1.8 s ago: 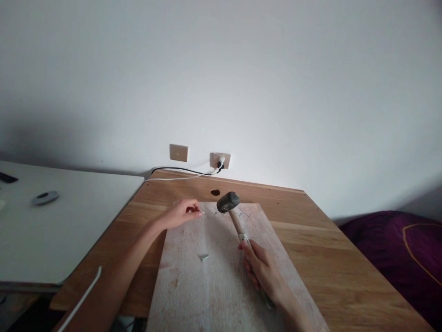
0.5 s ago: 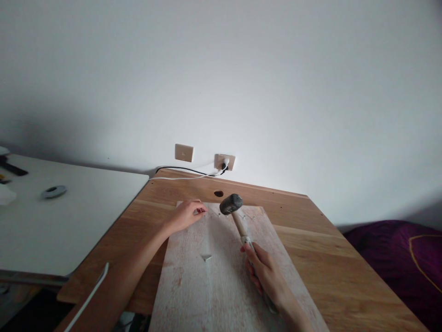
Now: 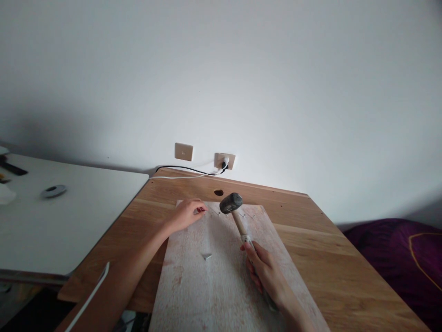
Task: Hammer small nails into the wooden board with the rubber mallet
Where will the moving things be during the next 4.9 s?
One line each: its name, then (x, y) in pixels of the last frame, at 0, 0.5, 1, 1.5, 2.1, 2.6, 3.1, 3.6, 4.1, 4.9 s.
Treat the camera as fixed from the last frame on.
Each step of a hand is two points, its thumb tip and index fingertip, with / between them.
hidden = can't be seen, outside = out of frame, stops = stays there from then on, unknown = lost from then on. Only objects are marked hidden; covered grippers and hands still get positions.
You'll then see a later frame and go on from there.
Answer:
rubber mallet with pale handle: (242, 229) (241, 229) (233, 226) (226, 231) (230, 229) (233, 227) (240, 237) (226, 230) (234, 231) (235, 231)
left hand: (203, 212)/(206, 214) (205, 214)/(207, 216) (204, 215)/(208, 211) (206, 218)/(209, 204) (205, 214)/(209, 210) (211, 223)/(210, 192) (207, 212)/(211, 195) (210, 219)/(210, 194) (207, 212)/(211, 204) (208, 212)/(212, 205)
right hand: (244, 242)/(245, 257) (244, 243)/(246, 259) (234, 239)/(236, 254) (226, 242)/(232, 258) (231, 242)/(235, 259) (236, 242)/(238, 257) (243, 250)/(246, 268) (229, 241)/(234, 254) (237, 244)/(240, 260) (237, 243)/(238, 259)

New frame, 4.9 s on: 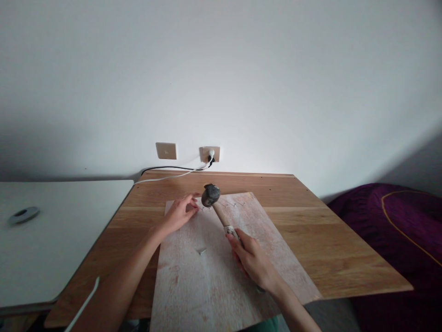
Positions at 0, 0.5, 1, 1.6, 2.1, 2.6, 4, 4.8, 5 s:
rubber mallet with pale handle: (225, 222) (219, 222) (232, 224) (232, 225) (232, 224) (232, 225) (206, 226) (206, 227) (211, 227)
small metal nail: (202, 250) (202, 250) (202, 250) (195, 224) (191, 215) (187, 206) (184, 211) stops
left hand: (198, 208)/(201, 201) (202, 216)/(200, 194) (206, 256)/(206, 248) (192, 232)/(193, 229) (200, 237)/(207, 240) (188, 207)/(189, 207) (189, 214)/(186, 204) (189, 215)/(186, 206) (185, 212)/(188, 212)
right hand: (227, 233)/(231, 248) (222, 233)/(228, 248) (237, 236)/(237, 249) (237, 236)/(236, 250) (237, 236)/(237, 250) (237, 236)/(234, 247) (208, 237)/(216, 251) (209, 239)/(215, 252) (213, 240)/(219, 256)

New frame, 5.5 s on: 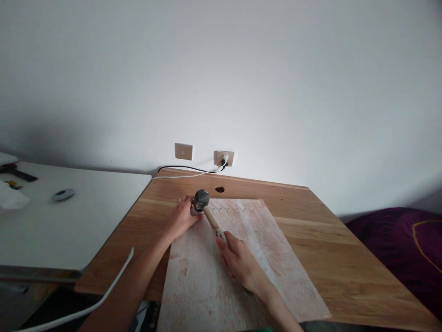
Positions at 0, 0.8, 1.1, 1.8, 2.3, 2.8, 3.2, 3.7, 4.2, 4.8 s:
rubber mallet with pale handle: (215, 226) (216, 223) (229, 222) (362, 257) stops
pale wooden board: (231, 255) (231, 255) (231, 255) (231, 255) (236, 256) (271, 253) (324, 252) (330, 252) stops
left hand: (200, 214)/(198, 204) (203, 214)/(199, 201) (204, 214)/(198, 194) (199, 208)/(199, 200) (185, 266)/(188, 247) (230, 245)/(230, 241) (288, 256)/(288, 247) (251, 221)/(248, 221) (243, 214)/(238, 219) (243, 213)/(236, 219)
right hand: (217, 237)/(222, 252) (219, 236)/(224, 249) (226, 240)/(226, 235) (240, 274)/(234, 257) (268, 327)/(266, 283) (310, 314)/(308, 275) (373, 316)/(364, 281) (337, 300)/(329, 307) (243, 254)/(243, 264) (238, 257)/(240, 266)

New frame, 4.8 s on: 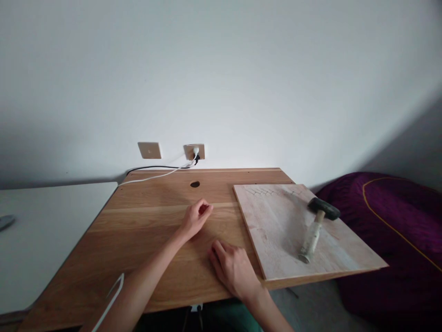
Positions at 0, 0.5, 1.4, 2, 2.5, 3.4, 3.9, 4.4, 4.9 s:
pale wooden board: (294, 226) (294, 226) (294, 226) (294, 226) (294, 226) (289, 227) (278, 235) (212, 249) (205, 253)
left hand: (213, 206)/(209, 213) (215, 207)/(210, 214) (213, 206)/(209, 214) (214, 208)/(211, 214) (214, 207)/(211, 214) (242, 190)/(239, 184) (228, 194)/(226, 188) (171, 194)/(166, 199) (171, 203)/(173, 204)
right hand: (211, 251)/(213, 258) (210, 252)/(212, 258) (211, 252)/(213, 261) (211, 253)/(212, 260) (211, 252)/(212, 258) (356, 246)/(372, 243) (368, 249)/(366, 251) (292, 258)/(289, 261) (231, 201)/(231, 203)

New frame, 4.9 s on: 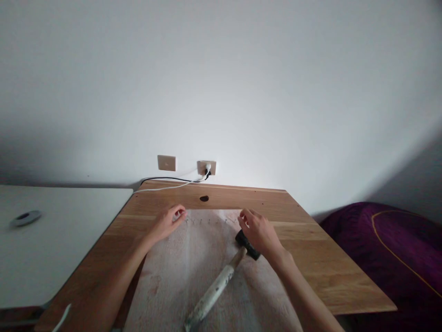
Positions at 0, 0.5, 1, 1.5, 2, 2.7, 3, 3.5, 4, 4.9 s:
small metal nail: (186, 220) (185, 220) (184, 221) (173, 245) stops
left hand: (185, 213)/(185, 214) (179, 223)/(184, 222) (185, 221)/(183, 223) (195, 226)/(192, 225) (189, 220)/(192, 223) (195, 222)/(199, 220) (193, 221)/(197, 225) (193, 220)/(194, 225) (198, 221)/(194, 222) (189, 218)/(188, 223)
right hand: (242, 218)/(241, 220) (231, 222)/(234, 219) (228, 234)/(226, 236) (223, 219)/(229, 222) (226, 217)/(224, 221) (218, 219)/(220, 222) (218, 220)/(214, 221) (206, 221)/(212, 222) (211, 219)/(207, 222) (203, 220)/(198, 222)

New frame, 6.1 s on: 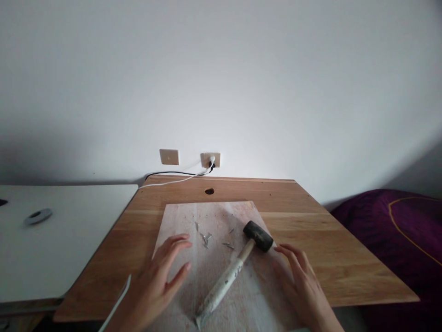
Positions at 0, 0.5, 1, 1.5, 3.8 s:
pale wooden board: (216, 260) (216, 261) (183, 248) (153, 242) hidden
left hand: (185, 262)/(189, 245) (184, 319)/(188, 280) (146, 284)/(147, 256) (96, 274)/(99, 257) unknown
right hand: (279, 263)/(274, 251) (273, 266)/(269, 250) (235, 256)/(233, 248) (201, 251)/(200, 244) (231, 256)/(235, 264)

